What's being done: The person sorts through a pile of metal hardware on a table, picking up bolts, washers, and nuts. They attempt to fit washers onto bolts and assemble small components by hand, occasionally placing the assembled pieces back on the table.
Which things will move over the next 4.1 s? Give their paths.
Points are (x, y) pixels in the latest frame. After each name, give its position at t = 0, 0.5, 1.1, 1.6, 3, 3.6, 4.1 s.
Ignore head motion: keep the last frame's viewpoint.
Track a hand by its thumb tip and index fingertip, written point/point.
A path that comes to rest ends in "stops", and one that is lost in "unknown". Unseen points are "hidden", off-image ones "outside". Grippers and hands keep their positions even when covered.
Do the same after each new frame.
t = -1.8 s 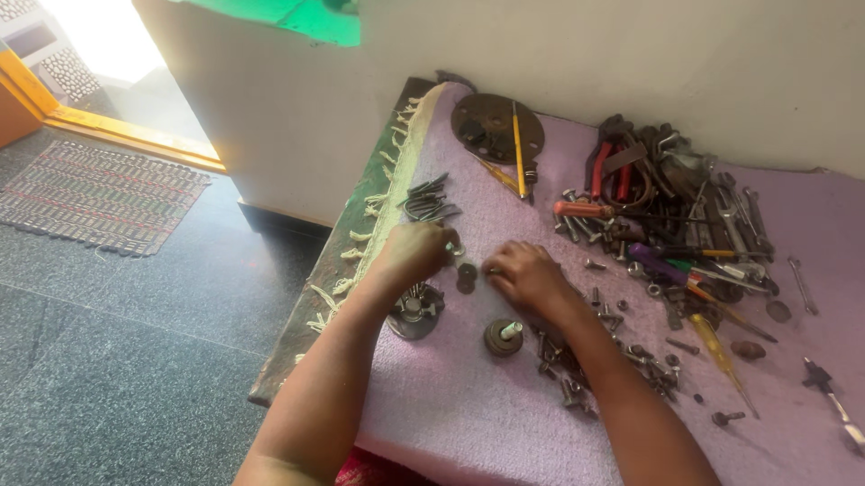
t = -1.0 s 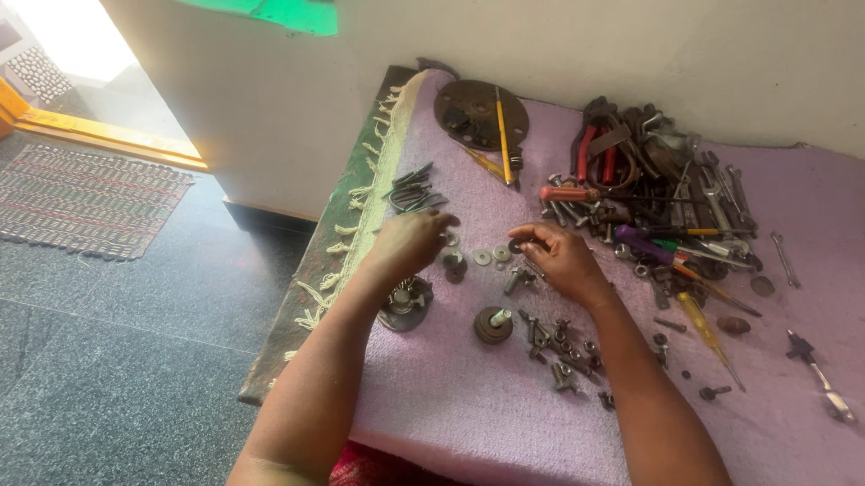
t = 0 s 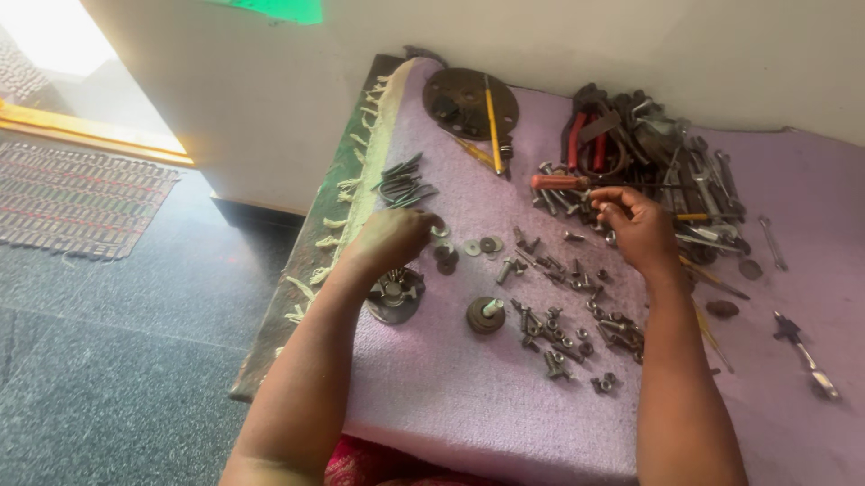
left hand: (429, 234)/(443, 224) (334, 158)/(338, 143) (375, 185)/(375, 184) (379, 187)/(374, 181) (397, 197)/(403, 183) (384, 191)/(379, 195) (395, 163)/(394, 158)
right hand: (602, 205)/(592, 193) (560, 226)/(550, 219) (548, 240)/(526, 229) (542, 239)/(530, 228) (541, 239)/(530, 231) (540, 239)/(529, 230) (537, 219)/(528, 203)

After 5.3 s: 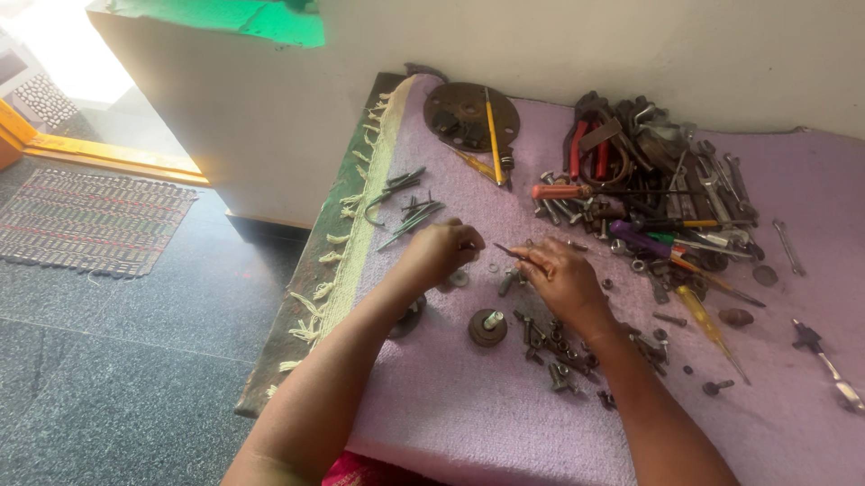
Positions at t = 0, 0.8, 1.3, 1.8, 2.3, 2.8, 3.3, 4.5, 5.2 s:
left hand: (475, 253)/(481, 245) (491, 239)/(499, 233) (509, 251)/(515, 245) (493, 236)/(505, 221) (501, 245)/(518, 224) (501, 251)/(512, 237) (506, 251)/(514, 236) (485, 245)/(488, 236) (498, 250)/(498, 244)
right hand: (518, 264)/(514, 248) (506, 269)/(506, 256) (505, 265)/(506, 258) (502, 269)/(499, 258) (509, 263)/(503, 256) (504, 267)/(503, 236) (507, 264)/(497, 256) (499, 273)/(496, 269) (509, 263)/(505, 248)

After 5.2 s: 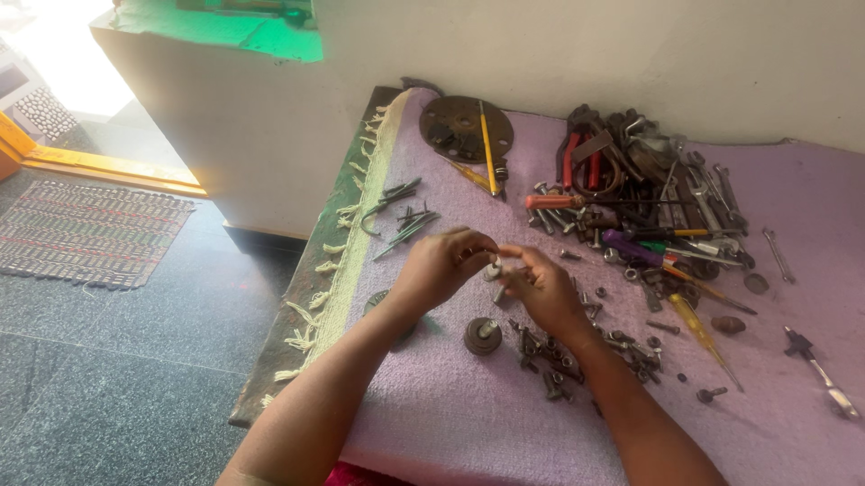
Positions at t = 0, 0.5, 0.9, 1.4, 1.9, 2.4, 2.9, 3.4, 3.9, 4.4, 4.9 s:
thin long bolt: (493, 266) (498, 270) (498, 264) (496, 279) (486, 273) (483, 281) hidden hidden hidden (482, 285) (482, 285)
pale metal washer: (492, 271) (495, 278) (496, 285) (497, 290) (483, 281) hidden hidden hidden hidden hidden hidden
shiny washer: hidden hidden hidden hidden hidden hidden (432, 246) (484, 273) (483, 285) (480, 292) (480, 292)
left hand: (492, 256)/(492, 250) (450, 278)/(448, 280) (458, 256)/(453, 262) (491, 269)/(488, 263) (489, 256)/(486, 253) (471, 241)/(470, 239) (433, 244)/(429, 243) (481, 273)/(477, 266) (484, 276)/(483, 268) (443, 258)/(446, 250) (452, 268)/(446, 262)
right hand: (502, 269)/(499, 254) (499, 270)/(496, 266) (498, 272)/(493, 265) (491, 275)/(491, 266) (495, 270)/(490, 266) (484, 281)/(481, 279) (480, 290)/(475, 283) (477, 290)/(481, 282) (477, 292)/(483, 282) (490, 283)/(482, 266) (494, 280)/(486, 267)

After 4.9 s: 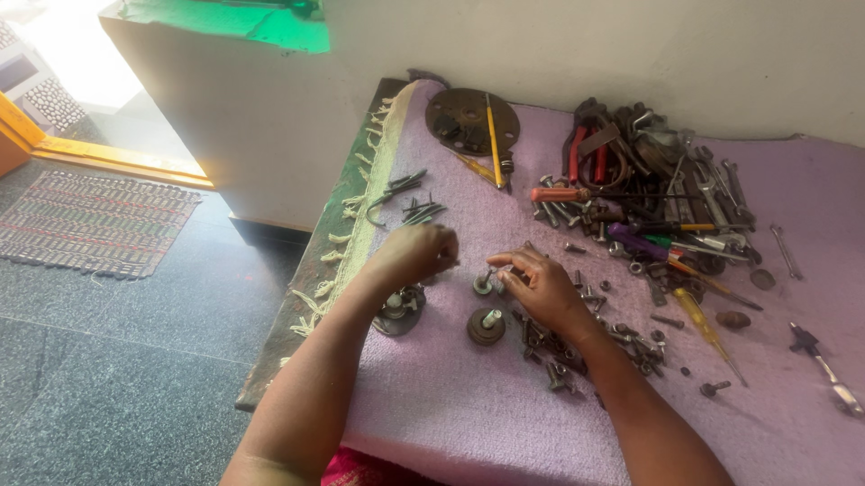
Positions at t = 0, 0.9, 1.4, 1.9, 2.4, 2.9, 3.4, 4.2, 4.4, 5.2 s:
dark rusty washer: (458, 268) (489, 263) (488, 265) (480, 265) (484, 283) stops
left hand: (456, 262)/(450, 256) (486, 257)/(492, 252) (485, 260)/(489, 255) (477, 257)/(485, 252) (483, 269)/(494, 266) (485, 274)/(497, 272) (453, 256)/(460, 250) (468, 272)/(464, 266) (481, 268)/(485, 257) (488, 267)/(495, 265)
right hand: (497, 275)/(489, 261) (485, 281)/(485, 278) (487, 284)/(488, 280) (489, 284)/(487, 276) (486, 283)/(495, 286) (487, 283)/(490, 279) (495, 279)/(485, 267) (499, 279)/(488, 265) (490, 288)/(487, 271) (489, 283)/(486, 280)

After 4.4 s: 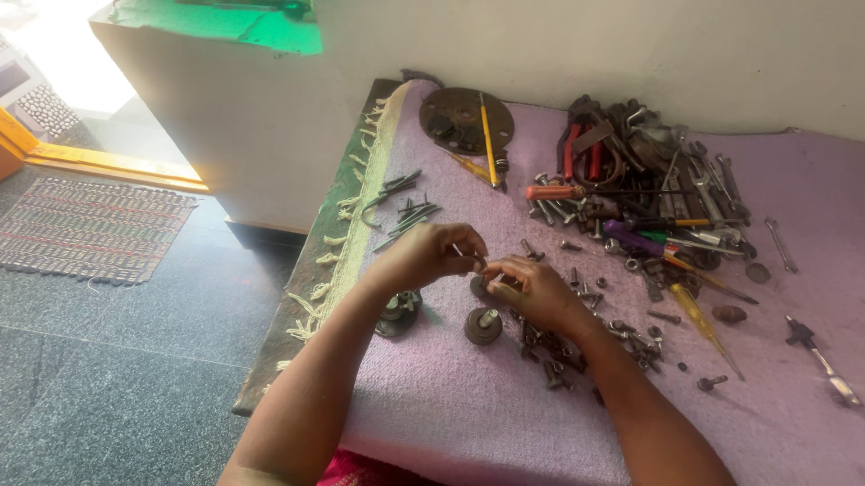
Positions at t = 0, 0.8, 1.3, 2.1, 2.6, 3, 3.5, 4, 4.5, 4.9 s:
small silver nut: hidden hidden hidden hidden (490, 270) (492, 267) (495, 264) (478, 265) (473, 262) (471, 277)
left hand: (478, 268)/(482, 257) (485, 268)/(492, 265) (485, 273)/(493, 270) (483, 288)/(494, 273) (473, 279)/(483, 262) (472, 285)/(481, 267) (475, 275)/(474, 268) (473, 280)/(473, 273) (473, 281)/(483, 253) (460, 263)/(482, 248)
right hand: (487, 288)/(484, 272) (486, 284)/(483, 280) (485, 285)/(482, 278) (486, 283)/(485, 284) (517, 264)/(507, 258) (487, 272)/(490, 263) (493, 266)/(500, 262) (479, 269)/(486, 263) (478, 268)/(485, 264) (494, 272)/(488, 272)

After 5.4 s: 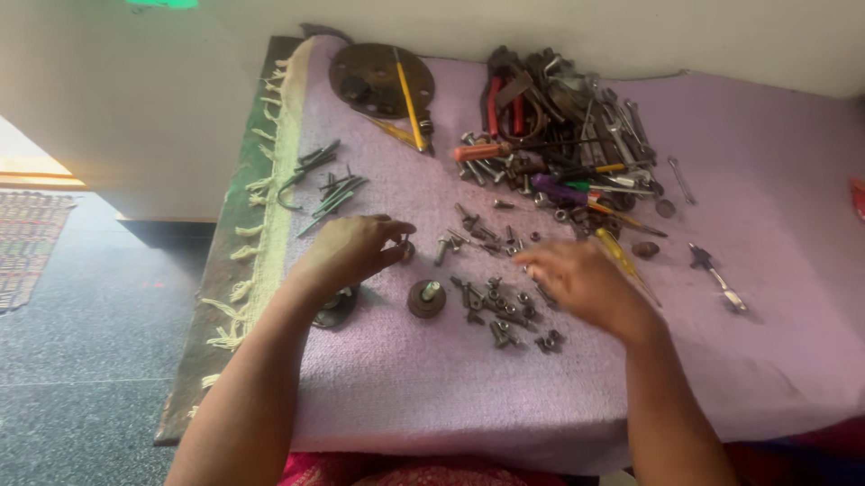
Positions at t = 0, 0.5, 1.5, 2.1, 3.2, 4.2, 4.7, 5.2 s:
yellow screwdriver: (620, 258) (620, 258) (620, 258) (605, 234) hidden hidden hidden hidden
brown oval piece: (645, 250) (645, 250) (645, 250) hidden hidden hidden (624, 227) (628, 225)
pile of bolts and nuts: (507, 311) (507, 311) (501, 292) (515, 307) stops
left hand: (404, 253)/(413, 228) (400, 260)/(404, 235) (394, 262)/(401, 235) stops
right hand: (528, 270)/(514, 260) (543, 358)/(541, 312) (497, 330)/(492, 278) (599, 237)/(592, 227) (593, 238)/(600, 225) (598, 240)/(604, 238) (623, 220)/(613, 225) (589, 242)/(587, 234)

